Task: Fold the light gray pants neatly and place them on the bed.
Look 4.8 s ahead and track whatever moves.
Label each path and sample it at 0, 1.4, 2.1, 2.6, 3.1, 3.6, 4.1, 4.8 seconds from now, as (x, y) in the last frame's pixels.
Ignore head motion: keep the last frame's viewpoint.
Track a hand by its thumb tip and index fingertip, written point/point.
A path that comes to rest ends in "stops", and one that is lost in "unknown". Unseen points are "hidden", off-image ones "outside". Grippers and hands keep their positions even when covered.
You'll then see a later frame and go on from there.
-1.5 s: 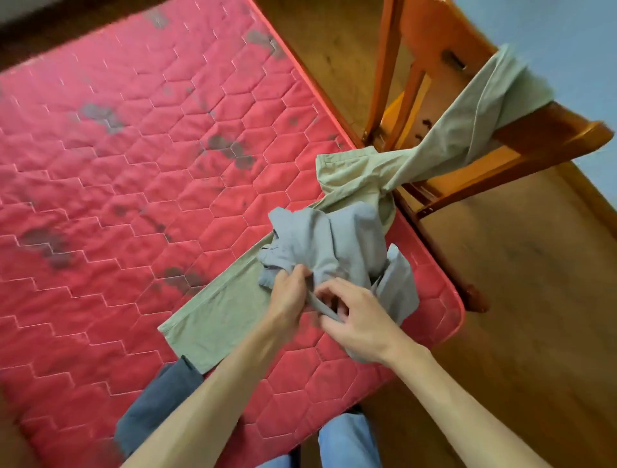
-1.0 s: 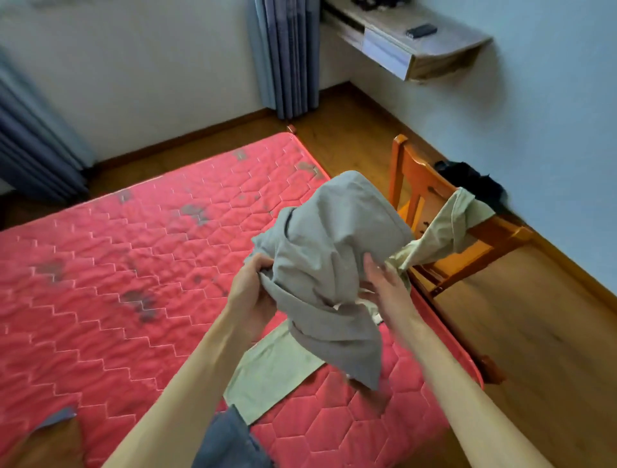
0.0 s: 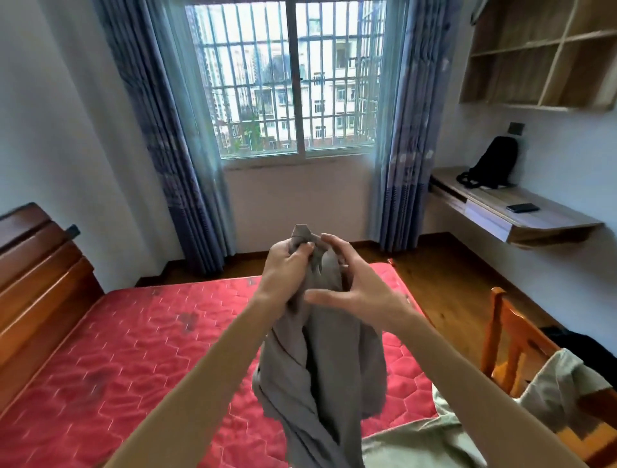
light gray pants: (320, 352) (302, 311) (316, 291) (284, 281) (245, 253) (295, 259) (307, 272) (291, 264)
left hand: (310, 244)/(318, 253) (221, 206)/(238, 148) (290, 188)/(304, 174) (269, 152)/(264, 155) (223, 111)/(225, 106) (169, 150)/(165, 126) (191, 211)/(175, 190) (150, 144)/(153, 159)
right hand: (306, 295)/(318, 241) (293, 215)/(285, 215) (304, 211)/(301, 210) (315, 244)/(319, 206) (339, 282)/(335, 271) (377, 144)/(387, 109) (385, 179)/(392, 168) (369, 157)/(385, 157)

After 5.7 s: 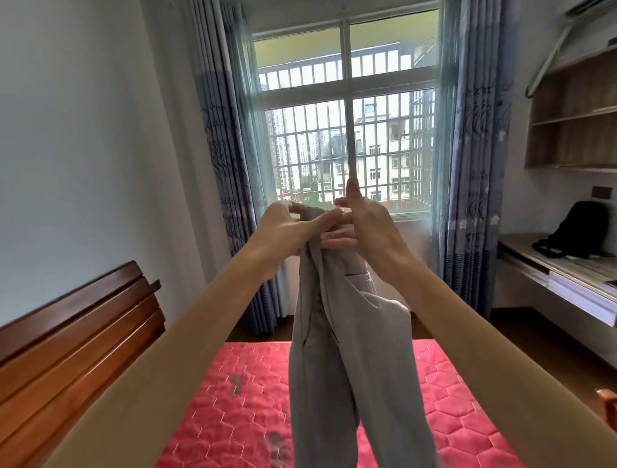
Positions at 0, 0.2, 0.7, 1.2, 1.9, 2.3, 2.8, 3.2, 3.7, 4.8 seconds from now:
light gray pants: (352, 347) (347, 341) (325, 319) (303, 328) (298, 274) (314, 338) outside outside outside outside
left hand: (340, 209)/(322, 215) (310, 219)/(308, 208) (258, 197)/(258, 189) (256, 243)/(261, 223) (247, 190)/(250, 183) (272, 287)/(270, 274) outside outside outside outside
right hand: (347, 179)/(330, 205) (356, 202)/(359, 202) (368, 222)/(365, 224) (324, 238)/(334, 238) (329, 185)/(322, 181) (356, 277)/(347, 269) outside outside outside outside

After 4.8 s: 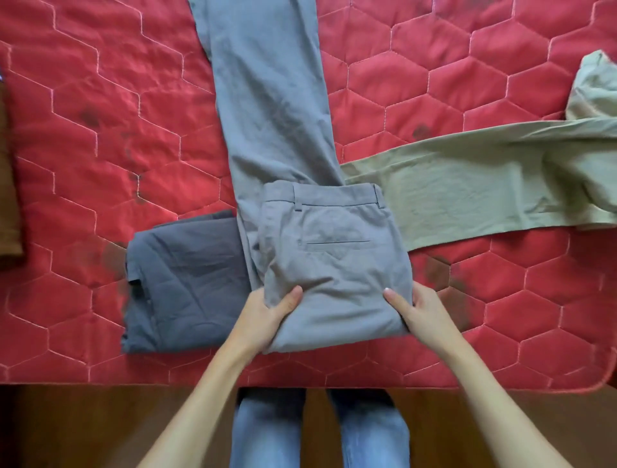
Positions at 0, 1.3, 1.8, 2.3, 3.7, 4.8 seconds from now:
light gray pants: (308, 207) (307, 207) (326, 238) (310, 124) (295, 145) (261, 224)
left hand: (300, 290)/(302, 289) (285, 314)/(258, 319) (289, 330)/(271, 307) (248, 116)/(249, 138) (258, 118)/(229, 77) (202, 238)/(205, 228)
right hand: (385, 291)/(379, 291) (355, 301)/(361, 295) (397, 326)/(392, 300) (366, 76)/(359, 100) (319, 111)/(332, 73) (271, 256)/(282, 240)

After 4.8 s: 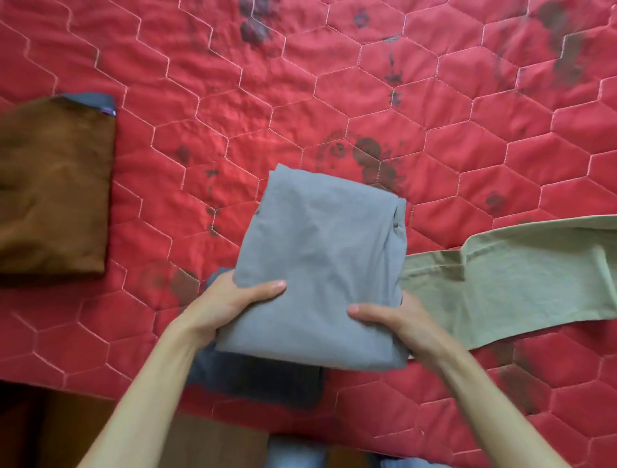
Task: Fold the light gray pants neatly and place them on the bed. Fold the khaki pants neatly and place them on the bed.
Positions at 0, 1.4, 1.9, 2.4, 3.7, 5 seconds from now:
light gray pants: (320, 268) (240, 231) (218, 228) stops
left hand: (284, 291)/(285, 278) (206, 245)/(193, 209) (337, 250)/(330, 215) (519, 260)/(512, 228) unknown
right hand: (352, 321)/(354, 298) (252, 245)/(262, 209) (387, 253)/(392, 231) outside unknown

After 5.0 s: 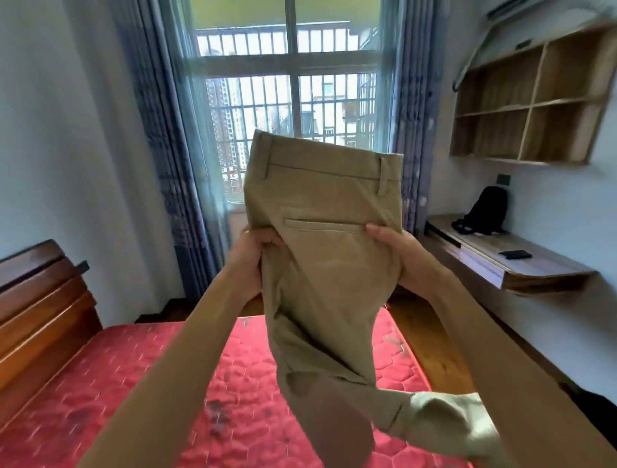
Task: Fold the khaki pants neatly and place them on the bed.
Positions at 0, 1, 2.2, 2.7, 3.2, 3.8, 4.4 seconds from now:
khaki pants: (328, 280) (280, 256) (293, 236) (289, 226) (327, 446) outside outside
left hand: (287, 246)/(292, 230) (222, 133)/(224, 128) (251, 164)/(259, 152) (256, 168)/(251, 164) outside outside outside
right hand: (360, 228)/(356, 228) (298, 127)/(305, 133) (315, 160)/(315, 157) (324, 165)/(320, 163) outside outside outside

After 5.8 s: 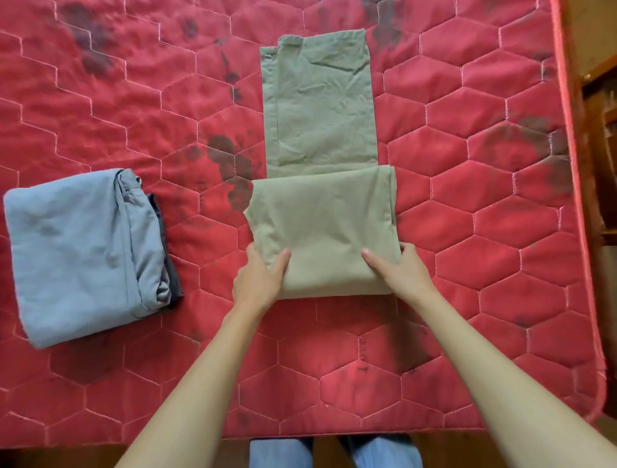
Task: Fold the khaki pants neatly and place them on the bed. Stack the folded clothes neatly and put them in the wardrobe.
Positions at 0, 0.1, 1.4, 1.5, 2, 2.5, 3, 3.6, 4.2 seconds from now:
khaki pants: (323, 198) (324, 226) (325, 274) (329, 304) (326, 310) (329, 311) (230, 289) (52, 255) (75, 255)
left hand: (287, 251)/(261, 245) (291, 280)/(263, 272) (276, 293)/(264, 307) (281, 327)/(266, 345) (323, 304)/(331, 267) (300, 306)/(263, 300) (187, 291)/(191, 280) (38, 239)/(15, 204) outside/(7, 260)
right hand: (362, 251)/(391, 243) (366, 282)/(390, 273) (353, 305)/(367, 298) (358, 338)/(377, 329) (338, 314)/(341, 274) (365, 333)/(392, 311) (271, 296)/(277, 287) (65, 255)/(55, 212) (97, 252)/(154, 240)

